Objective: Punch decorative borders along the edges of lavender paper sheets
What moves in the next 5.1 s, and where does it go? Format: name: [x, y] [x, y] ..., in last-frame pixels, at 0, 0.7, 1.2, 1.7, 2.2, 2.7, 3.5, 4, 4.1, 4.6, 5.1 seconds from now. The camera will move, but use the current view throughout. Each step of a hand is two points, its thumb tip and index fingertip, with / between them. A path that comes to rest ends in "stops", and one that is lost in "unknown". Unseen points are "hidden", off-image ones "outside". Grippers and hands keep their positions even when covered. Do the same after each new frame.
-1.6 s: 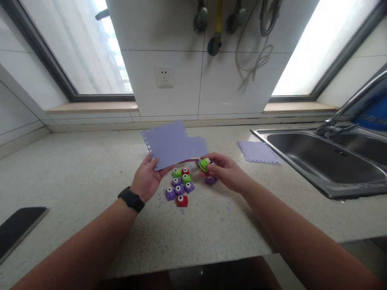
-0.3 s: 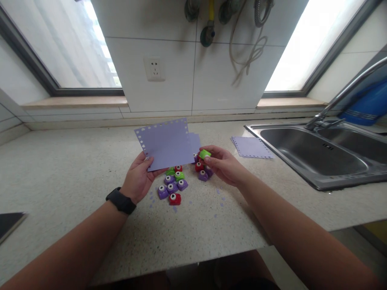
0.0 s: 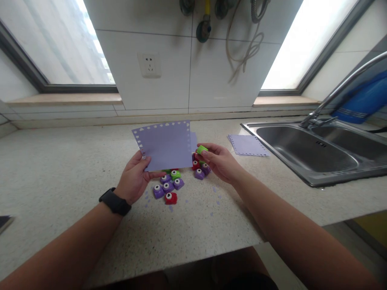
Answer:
lavender paper sheet with punched border: [166, 146] [169, 148] [169, 148] [170, 148] [169, 147] [169, 147] [169, 148] [170, 148] [170, 148] [170, 148] [167, 161]
green craft punch: [202, 151] [201, 152] [200, 152] [199, 155] [198, 158] [196, 160] [196, 161] [197, 161] [198, 162] [199, 163] [199, 169]
left hand: [153, 157]/[154, 146] [155, 159]/[157, 148] [155, 159]/[156, 149] [155, 159]/[156, 148] [155, 158]/[157, 148] [156, 158]/[157, 147] [156, 158]/[157, 147] [157, 158]/[158, 148] [158, 159]/[159, 148] [158, 159]/[159, 149] [157, 165]/[157, 163]
right hand: [200, 152]/[199, 146] [198, 152]/[197, 148] [199, 153]/[197, 149] [195, 159]/[195, 152] [193, 164]/[194, 156] [191, 168]/[192, 158] [192, 169]/[192, 160] [191, 170]/[194, 161] [191, 170]/[196, 161] [191, 171]/[199, 163] unknown

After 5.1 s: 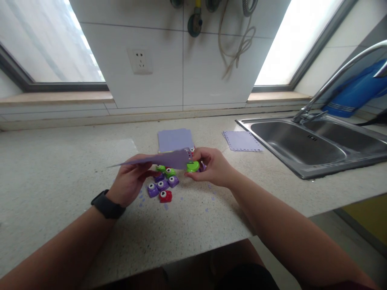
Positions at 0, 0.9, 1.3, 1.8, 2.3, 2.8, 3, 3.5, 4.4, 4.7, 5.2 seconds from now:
lavender paper sheet with punched border: [160, 160] [148, 178] [149, 176] [159, 150] [158, 146] [153, 143] [152, 141] stops
green craft punch: [193, 166] [193, 177] [193, 175] [198, 161] [198, 154] [190, 174] [187, 179] [190, 176] [191, 172] stops
left hand: [151, 164]/[150, 162] [153, 173]/[154, 165] [151, 171]/[153, 165] [153, 162]/[151, 158] [151, 158]/[150, 154] [142, 153]/[143, 152] [139, 152]/[140, 151] stops

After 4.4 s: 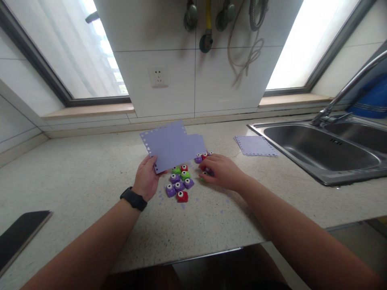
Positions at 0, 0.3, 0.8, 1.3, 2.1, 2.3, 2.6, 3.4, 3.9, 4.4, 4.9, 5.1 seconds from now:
right hand: [201, 175]/[201, 172] [202, 169]/[201, 168] [205, 179]/[201, 176] [215, 161]/[206, 148] [204, 166]/[203, 147] [225, 144]/[219, 138] [224, 143]/[219, 140] [198, 177]/[195, 174] [200, 174]/[197, 174] [200, 176]/[196, 175] [194, 190]/[191, 183] [193, 192]/[189, 184]

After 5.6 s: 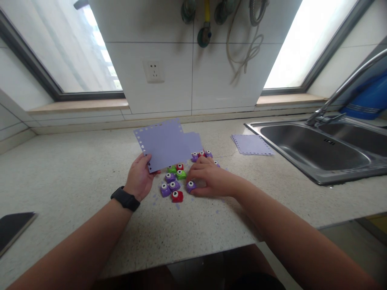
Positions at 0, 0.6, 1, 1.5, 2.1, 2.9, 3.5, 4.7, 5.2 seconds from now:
lavender paper sheet with punched border: [163, 145] [167, 147] [166, 143] [169, 146] [169, 147] stops
purple craft punch: [192, 186] [204, 155] [201, 153] [202, 155] [202, 155] [201, 159] [199, 161] stops
left hand: [153, 155]/[154, 152] [156, 156]/[156, 155] [165, 160]/[159, 151] [167, 162]/[160, 153] [167, 163]/[160, 153] [167, 163]/[160, 153] [169, 163]/[161, 155] [170, 165]/[162, 157] [170, 165]/[163, 158]
right hand: [192, 192]/[188, 186] [201, 160]/[204, 152] [204, 151]/[206, 149] [201, 155]/[202, 151] [200, 157]/[202, 153] [198, 163]/[199, 156] [196, 166]/[198, 158] [196, 170]/[200, 161] [195, 169]/[200, 161]

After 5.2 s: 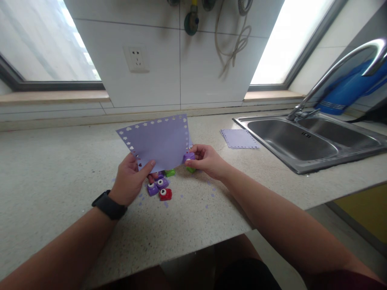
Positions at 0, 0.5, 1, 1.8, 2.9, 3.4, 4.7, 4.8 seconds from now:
purple craft punch: [189, 158] [190, 158] [190, 157] [190, 159] [190, 159] [191, 159] [199, 146] [199, 146]
right hand: [184, 164]/[189, 156] [184, 164]/[189, 155] [184, 164]/[189, 156] [184, 165]/[190, 157] [184, 165]/[191, 157] [185, 165]/[192, 157] [195, 147]/[196, 148] [195, 146]/[196, 148]

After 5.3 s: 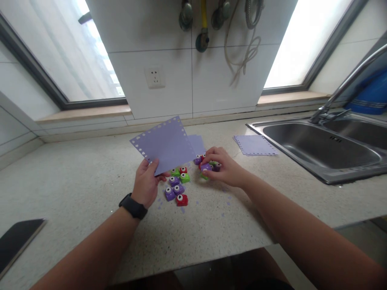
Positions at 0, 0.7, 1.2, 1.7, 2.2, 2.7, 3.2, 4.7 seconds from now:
purple craft punch: [206, 168] [201, 183] stops
red craft punch: [181, 200] [181, 200] [181, 200] [181, 200] [187, 188] [206, 150] stops
left hand: [161, 160]/[157, 159] [161, 159]/[157, 158] [164, 160]/[158, 155] [165, 160]/[158, 155] [164, 162]/[158, 156] [170, 164]/[161, 155] [172, 164]/[161, 155] [173, 165]/[165, 154]
right hand: [202, 173]/[202, 168] [197, 188]/[198, 185] [196, 184]/[194, 182] [181, 208]/[183, 193] [189, 193]/[189, 186] [204, 151]/[211, 148] [206, 151]/[210, 150] [203, 154]/[208, 150]

